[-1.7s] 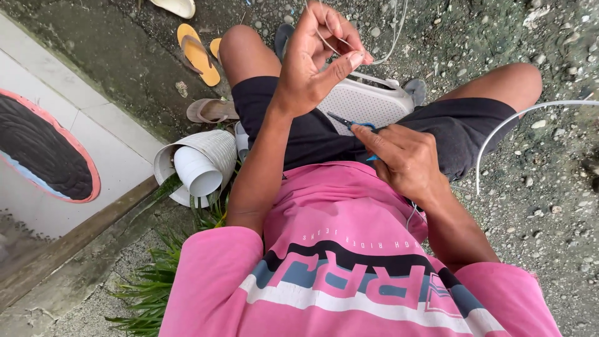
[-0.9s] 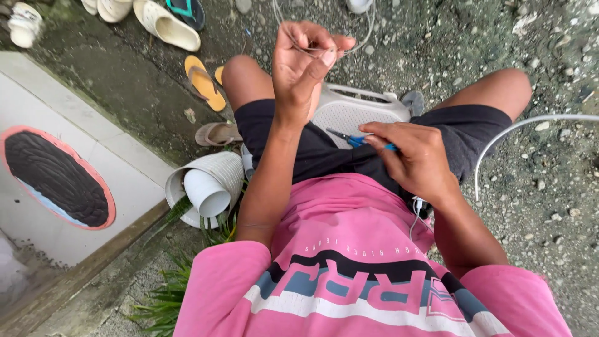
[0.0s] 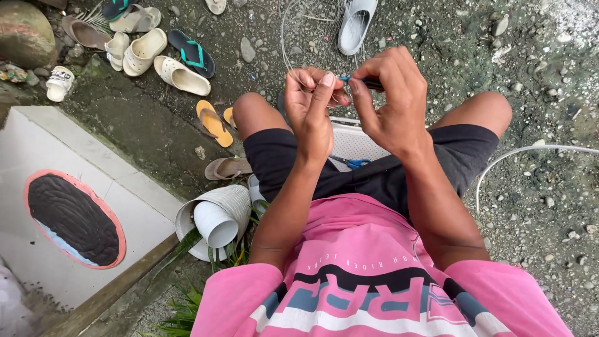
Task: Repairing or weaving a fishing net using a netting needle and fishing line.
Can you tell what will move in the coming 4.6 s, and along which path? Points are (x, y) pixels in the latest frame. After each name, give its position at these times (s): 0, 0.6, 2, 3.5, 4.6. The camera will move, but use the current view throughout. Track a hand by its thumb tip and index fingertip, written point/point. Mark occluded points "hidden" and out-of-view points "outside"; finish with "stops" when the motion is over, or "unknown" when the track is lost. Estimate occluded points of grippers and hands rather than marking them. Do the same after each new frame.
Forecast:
blue netting needle: (363, 82) (367, 68) hidden (523, 66) hidden
clear fishing line with netting: (316, 86) (339, 59) (311, 91) (311, 43) (349, 83)
left hand: (329, 78)/(312, 88) (354, 57)/(332, 63) (315, 93)/(293, 83) (224, 11)/outside (341, 79)/(344, 74)
right hand: (357, 75)/(361, 79) (346, 85)/(373, 60) (373, 69)/(350, 73) (514, 50)/(500, 47) (367, 163)/(338, 162)

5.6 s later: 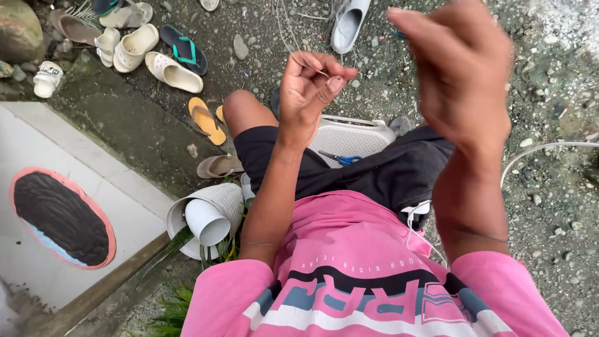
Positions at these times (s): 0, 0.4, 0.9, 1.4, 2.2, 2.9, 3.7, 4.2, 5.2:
blue netting needle: (402, 36) (344, 58) (356, 54) (330, 192) (357, 81) (385, 64) (390, 63) (381, 117) (412, 127)
clear fishing line with netting: (323, 73) (316, 76) (312, 76) (302, 79) (310, 76) (330, 69) (338, 68) (317, 72) (342, 77)
left hand: (337, 83)/(320, 70) (330, 84)/(315, 72) (327, 88)/(313, 75) (323, 99)/(290, 70) (323, 89)/(308, 72) (344, 81)/(323, 68) (355, 78)/(334, 68) (327, 78)/(310, 70) (324, 78)/(315, 66)
right hand: (423, 44)/(408, 21) (349, 47)/(349, 48) (348, 56)/(352, 52) (287, 261)/(283, 262) (342, 84)/(343, 72) (387, 47)/(390, 44) (403, 60)/(404, 59) (369, 116)/(370, 100) (382, 127)/(378, 121)

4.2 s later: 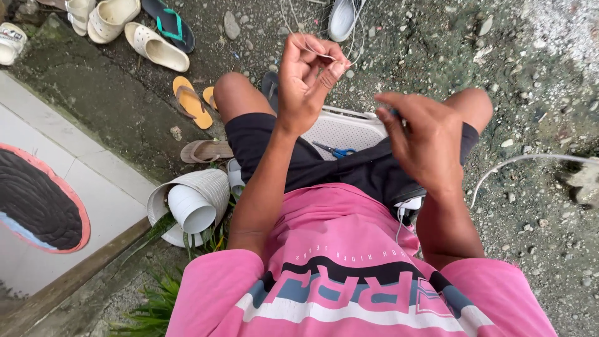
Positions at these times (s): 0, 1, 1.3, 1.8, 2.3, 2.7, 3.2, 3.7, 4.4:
blue netting needle: (391, 110) (421, 123) (423, 122) (451, 85) (443, 105) (417, 85) (381, 56) (363, 102) (371, 71)
clear fishing line with netting: (329, 57) (357, 65) (363, 51) (352, 50) (357, 69) (348, 56) (341, 63) (357, 49) (352, 51)
left hand: (340, 64)/(323, 54) (338, 64)/(328, 51) (369, 48)/(379, 32) (350, 42)/(354, 40) (340, 60)/(345, 71) (345, 46)/(346, 68) (339, 44)/(346, 74) (358, 47)/(363, 60) (360, 49)/(374, 70)
right hand: (379, 109)/(382, 91) (390, 121)/(386, 114) (389, 123)/(383, 116) (423, 85)/(417, 82) (436, 120)/(421, 116) (416, 71)/(389, 58) (377, 47)/(375, 47) (375, 120)/(397, 110) (376, 72)/(376, 46)

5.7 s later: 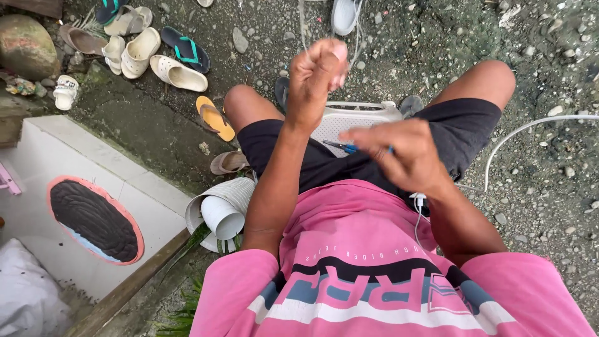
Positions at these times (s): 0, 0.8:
blue netting needle: (390, 150) (271, 87)
clear fishing line with netting: (328, 64) (290, 58)
left hand: (338, 57)/(331, 82) (295, 66)/(293, 61)
right hand: (363, 142)/(350, 129) (336, 116)/(338, 106)

